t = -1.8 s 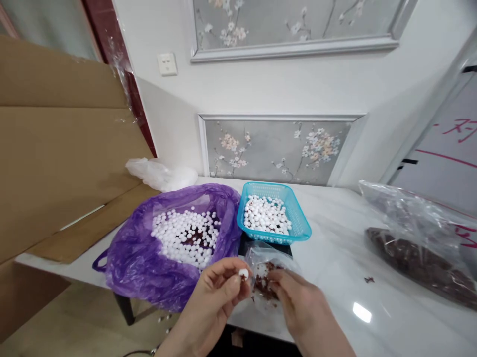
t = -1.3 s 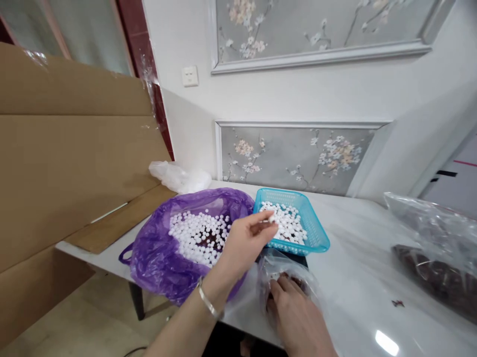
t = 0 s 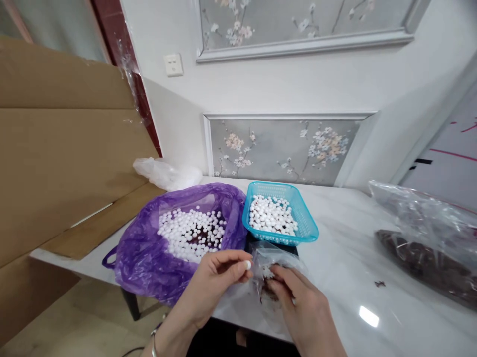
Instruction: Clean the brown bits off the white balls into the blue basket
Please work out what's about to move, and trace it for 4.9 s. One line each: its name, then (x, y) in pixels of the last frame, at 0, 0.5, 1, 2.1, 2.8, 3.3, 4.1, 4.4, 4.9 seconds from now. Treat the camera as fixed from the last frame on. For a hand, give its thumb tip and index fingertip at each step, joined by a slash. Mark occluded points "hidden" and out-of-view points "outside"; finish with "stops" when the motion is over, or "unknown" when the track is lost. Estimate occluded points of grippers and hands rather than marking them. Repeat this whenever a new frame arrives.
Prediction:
small white ball: (247, 265) (261, 277) (264, 285) (266, 294) (254, 273) (251, 211) hidden hidden hidden
left hand: (243, 263)/(246, 262) (255, 274)/(257, 269) (260, 285)/(260, 280) (263, 298)/(262, 292) (251, 279)/(249, 270) (246, 222)/(245, 213) (209, 252)/(217, 258) (208, 248)/(216, 254) (262, 278)/(263, 275)
right hand: (269, 277)/(260, 275) (271, 291)/(268, 293) (265, 296)/(263, 298) (261, 296)/(268, 298) (291, 278)/(286, 284) (258, 289)/(247, 293) (265, 282)/(255, 287) (276, 281)/(270, 282) (282, 287)/(279, 287)

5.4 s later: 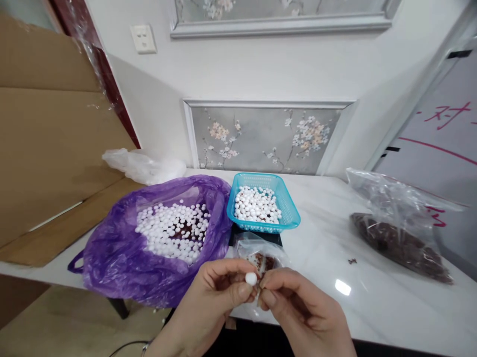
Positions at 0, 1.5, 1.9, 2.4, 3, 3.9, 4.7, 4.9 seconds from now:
small white ball: (251, 279) (251, 285) (249, 288) (226, 256) hidden hidden hidden hidden
left hand: (250, 287)/(250, 277) (244, 289)/(252, 286) (243, 291)/(251, 289) (221, 262)/(220, 254) (219, 197)/(223, 189) (198, 232)/(196, 230) (243, 271)/(247, 271) (245, 277)/(249, 276)
right hand: (260, 286)/(258, 296) (251, 285)/(252, 292) (246, 284)/(252, 286) (274, 272)/(263, 271) (248, 275)/(235, 275) (245, 271)/(241, 278) (258, 278)/(253, 275) (255, 290)/(256, 292)

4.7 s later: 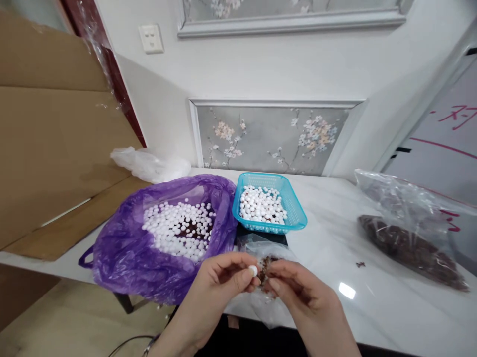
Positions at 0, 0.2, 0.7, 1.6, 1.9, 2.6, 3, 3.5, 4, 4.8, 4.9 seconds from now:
small white ball: (253, 271) (257, 277) (255, 282) (256, 287) (253, 280) (244, 270) (241, 261) (256, 197) hidden hidden hidden
small white ball: hidden hidden hidden hidden hidden hidden hidden hidden hidden (226, 243) (238, 260)
left hand: (251, 270)/(255, 271) (253, 277)/(256, 275) (249, 285)/(251, 275) (249, 286)/(251, 287) (246, 276)/(247, 275) (241, 274)/(242, 266) (239, 262)/(240, 256) (253, 199)/(253, 196) (213, 209)/(212, 205) (218, 238)/(223, 238) (232, 257)/(236, 253)
right hand: (265, 278)/(260, 274) (263, 290)/(264, 292) (259, 294)/(257, 298) (252, 289)/(260, 287) (252, 289)/(260, 267) (292, 272)/(288, 268) (276, 280)/(259, 281) (274, 283)/(254, 276) (264, 277)/(250, 276) (260, 279)/(256, 287) (263, 281)/(257, 286)

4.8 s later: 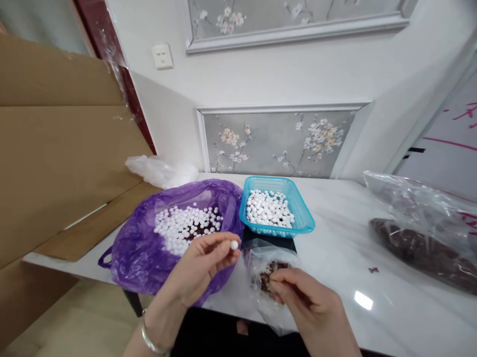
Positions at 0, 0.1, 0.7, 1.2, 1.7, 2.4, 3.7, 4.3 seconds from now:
small white ball: (234, 245) (246, 261) (269, 281) (267, 283) (268, 288) (260, 274) hidden hidden
left hand: (226, 240)/(231, 240) (239, 258)/(243, 254) (262, 275)/(264, 274) (263, 283)/(262, 284) (263, 290)/(263, 287) (253, 276)/(256, 271) (220, 214)/(219, 213) (220, 225)/(222, 223)
right hand: (268, 280)/(265, 288) (270, 282)/(265, 287) (272, 288)/(270, 295) (271, 290)/(267, 299) (266, 288)/(271, 296) (298, 269)/(293, 269) (261, 269)/(255, 280) (265, 274)/(259, 274)

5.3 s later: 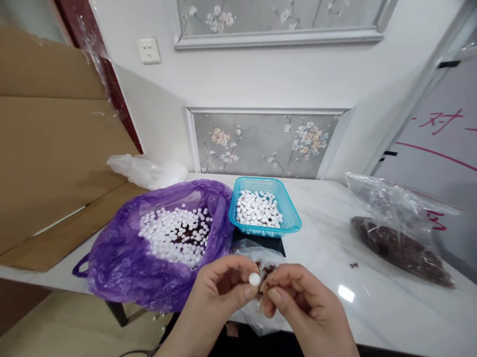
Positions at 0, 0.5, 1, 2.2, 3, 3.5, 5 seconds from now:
small white ball: (254, 280) (252, 279) (254, 282) (255, 290) (228, 224) hidden hidden
left hand: (252, 287)/(250, 275) (249, 289)/(248, 275) (250, 289)/(249, 279) (246, 293)/(255, 290) (220, 229)/(221, 223) (231, 206)/(235, 200) (226, 268)/(228, 259)
right hand: (263, 284)/(262, 289) (262, 291)/(261, 302) (259, 288)/(260, 293) (253, 287)/(261, 291) (266, 284)/(248, 273) (255, 278)/(240, 277) (251, 281)/(250, 281)

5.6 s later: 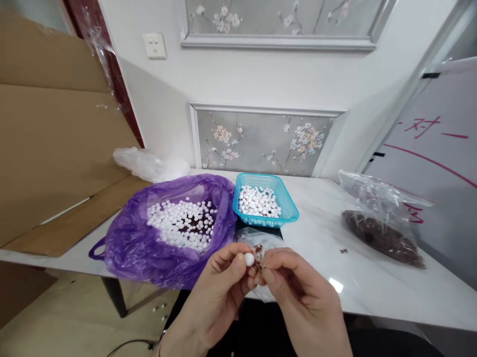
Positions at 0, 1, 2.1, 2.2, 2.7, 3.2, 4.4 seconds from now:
small white ball: (249, 259) (260, 258) (245, 192) hidden hidden hidden hidden
left hand: (242, 256)/(245, 256) (257, 258)/(251, 258) (245, 201)/(244, 191) (247, 196)/(246, 183) (197, 212)/(200, 212) (207, 215)/(206, 212) (212, 219)/(214, 213)
right hand: (260, 268)/(257, 275) (260, 260)/(262, 265) (256, 258)/(245, 262) (253, 262)/(241, 266) (250, 258)/(239, 264) (257, 256)/(249, 261) unknown

